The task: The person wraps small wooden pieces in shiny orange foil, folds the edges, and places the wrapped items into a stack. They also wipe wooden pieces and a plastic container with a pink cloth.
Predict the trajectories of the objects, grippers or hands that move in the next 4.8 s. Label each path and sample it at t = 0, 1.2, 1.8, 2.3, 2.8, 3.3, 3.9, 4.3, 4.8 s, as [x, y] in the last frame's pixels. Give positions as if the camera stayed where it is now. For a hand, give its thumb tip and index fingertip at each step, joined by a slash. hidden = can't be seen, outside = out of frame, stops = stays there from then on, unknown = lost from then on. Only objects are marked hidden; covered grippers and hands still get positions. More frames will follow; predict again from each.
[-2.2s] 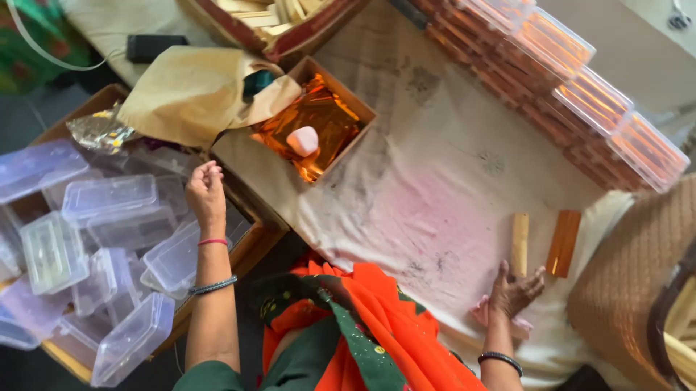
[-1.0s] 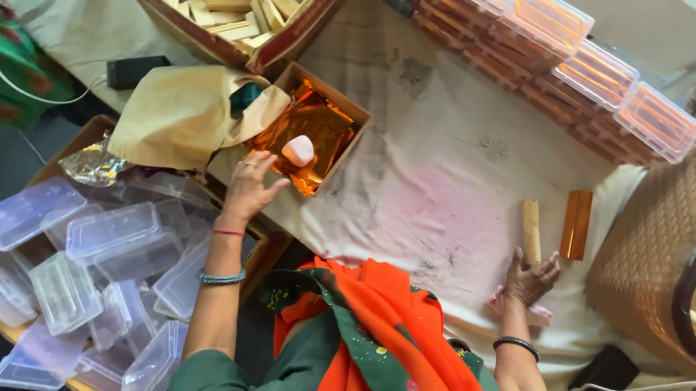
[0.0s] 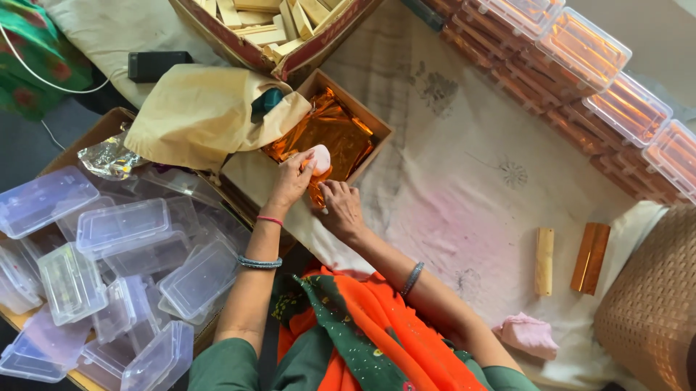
orange and silver foil sheet: hidden [329, 152] [330, 159] [336, 175] [418, 179] [459, 216] [479, 278] [499, 283] [501, 286]
left hand: [315, 162]/[313, 151] [297, 154]/[290, 143] [326, 168]/[316, 144] [311, 167]/[310, 134] [327, 176]/[320, 143] [437, 217]/[438, 172] [498, 255]/[500, 215] [494, 275]/[493, 276] [497, 269]/[505, 270]
right hand: [310, 211]/[321, 182] [332, 188]/[337, 189] [339, 191]/[342, 188] [373, 190]/[380, 192] [466, 209]/[469, 213] [490, 248]/[491, 247] [549, 301]/[557, 304] [558, 295]/[562, 297] [560, 316]/[549, 280]

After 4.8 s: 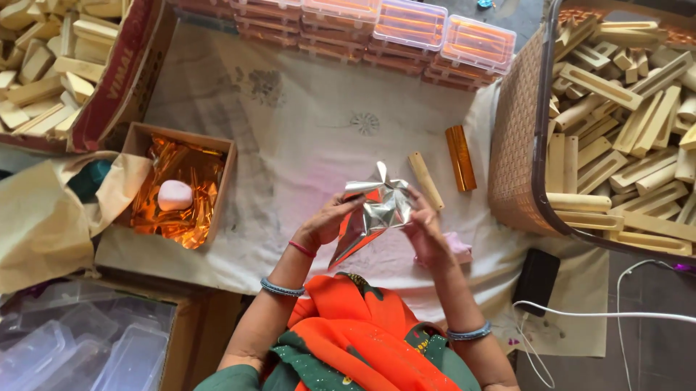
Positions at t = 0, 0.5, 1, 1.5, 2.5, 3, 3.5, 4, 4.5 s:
orange and silver foil sheet: [372, 211] [364, 199] stops
slotted wooden piece: [425, 180] [425, 180] [425, 180] [425, 180] [423, 181] [367, 180] [362, 181] stops
left hand: [363, 199]/[373, 195] [348, 183]/[346, 189] [339, 180]/[327, 162] [374, 212]/[372, 186] [376, 218]/[375, 187] [376, 220]/[373, 189] [369, 224]/[365, 196] [362, 203]/[361, 193] [353, 186]/[358, 175]
right hand: [414, 209]/[407, 184] [388, 204]/[398, 186] [380, 223]/[397, 206] [380, 220]/[398, 203] [423, 192]/[430, 176] [375, 189]/[375, 175] [374, 189]/[370, 178] [373, 188]/[366, 173] [370, 183]/[368, 169]

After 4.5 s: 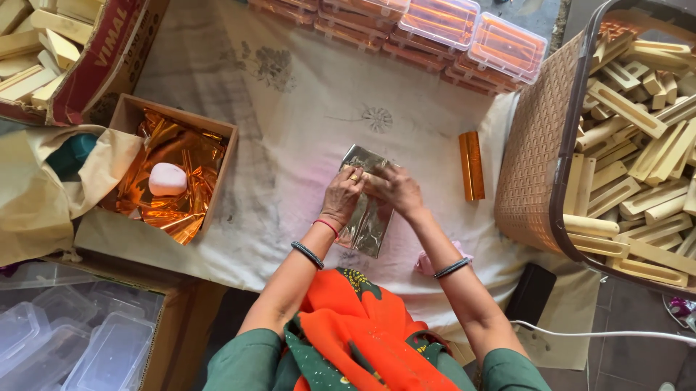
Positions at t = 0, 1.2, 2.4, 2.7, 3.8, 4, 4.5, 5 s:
left hand: [358, 186]/[365, 175] [345, 165]/[347, 158] [362, 182]/[363, 173] [361, 182]/[362, 174] [348, 187]/[351, 168] [352, 196]/[359, 164] [344, 183]/[350, 173] [348, 189]/[354, 179]
right hand: [376, 185]/[376, 169] [377, 190]/[374, 180] [375, 194]/[372, 183] [379, 197]/[379, 185] [385, 198]/[388, 184] [386, 199]/[389, 186] [383, 202]/[388, 186] [381, 202]/[387, 191]

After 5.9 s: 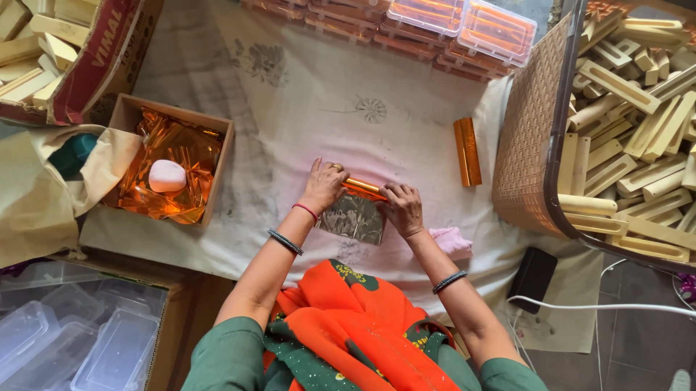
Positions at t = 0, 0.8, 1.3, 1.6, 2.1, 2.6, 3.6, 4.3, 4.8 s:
orange and silver foil sheet: [356, 210] [354, 211] [357, 214] [356, 204] [356, 209] [353, 213] [434, 154] [445, 145] [452, 146]
slotted wooden piece: [363, 189] [359, 195] [358, 203] [357, 196] [356, 207] [353, 213] [434, 154] [445, 145] [452, 146]
left hand: [345, 191]/[346, 176] [345, 195]/[343, 184] [341, 204]/[342, 192] [343, 201]/[341, 188] [342, 213]/[343, 196] [343, 221]/[337, 207] [348, 228]/[343, 219] [341, 215]/[342, 215] [342, 216]/[342, 214]
right hand: [377, 204]/[380, 190] [373, 209]/[374, 196] [366, 214]/[369, 199] [372, 210]/[373, 195] [367, 220]/[371, 204] [365, 223]/[368, 210] [430, 170]/[445, 168] [450, 161]/[454, 153] [456, 161]/[462, 150]

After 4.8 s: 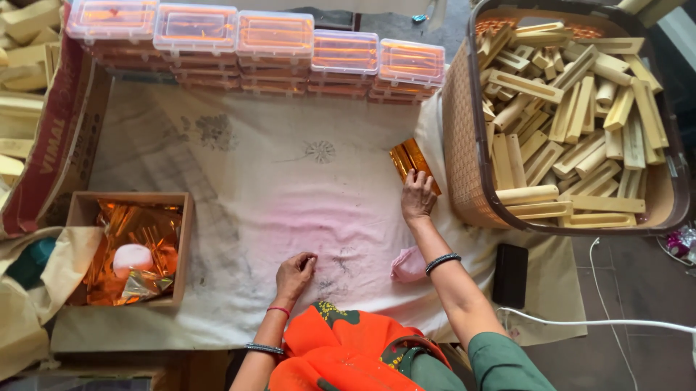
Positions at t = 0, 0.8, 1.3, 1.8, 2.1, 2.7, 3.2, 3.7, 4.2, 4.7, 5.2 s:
pink cloth: [411, 264] [411, 264] [411, 264] [411, 264] [411, 264] [411, 264] [411, 264] [411, 264] [411, 264] [406, 274] [369, 227]
slotted wooden piece: hidden hidden hidden hidden hidden [598, 114] [582, 112] [528, 138] [325, 244] [331, 238] [352, 245]
slotted wooden piece: hidden hidden hidden hidden hidden [619, 104] [610, 108] [569, 137] [359, 238] [380, 209] [380, 209]
left hand: [314, 257]/[315, 256] [345, 247]/[348, 253] [342, 241]/[347, 255] [343, 237]/[347, 252] [342, 240]/[345, 256] [344, 239]/[347, 256] [342, 240]/[346, 257] [346, 243]/[352, 258] [322, 234]/[329, 240] [319, 228]/[334, 236] [347, 234]/[358, 245]
right hand: [412, 181]/[414, 169] [397, 261]/[401, 252] [516, 164]/[531, 162] [569, 131]/[592, 122] [552, 131]/[597, 104] [589, 123]/[591, 125] [587, 120]/[609, 118] [542, 163]/[539, 156] [366, 244]/[362, 234] [399, 277]/[402, 258] [365, 229]/[371, 215]

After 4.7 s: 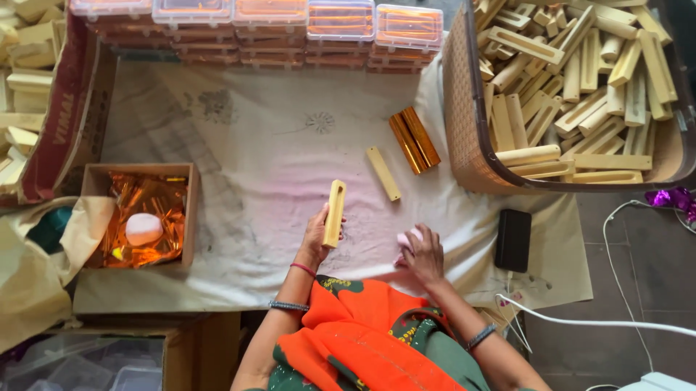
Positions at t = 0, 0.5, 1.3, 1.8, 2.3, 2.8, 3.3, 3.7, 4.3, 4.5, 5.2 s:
pink cloth: [410, 248] [369, 197] [349, 251] [357, 191] [365, 194] [357, 225] [362, 213] [353, 222] [354, 175] [341, 210] [359, 176]
slotted wooden piece: [335, 213] [354, 217] [348, 205] [349, 217] [347, 210] [346, 211] [346, 213] [337, 200] [351, 213] [339, 203] [343, 214]
left hand: [324, 203]/[338, 211] [349, 206]/[361, 217] [341, 198]/[354, 204] [330, 201]/[355, 196] [333, 201]/[351, 214] [338, 202]/[352, 216] [341, 204]/[350, 220] [315, 192]/[337, 203] [346, 203]/[359, 217] [331, 198]/[348, 207] [340, 204]/[360, 207]
right hand: [403, 250]/[406, 232] [365, 199]/[371, 185] [356, 247]/[346, 232] [358, 188]/[362, 174] [368, 208]/[363, 197] [357, 228]/[350, 213] [360, 213]/[354, 198] [355, 232]/[347, 214] [355, 172]/[351, 166] [344, 215]/[344, 200] [358, 168]/[352, 156]

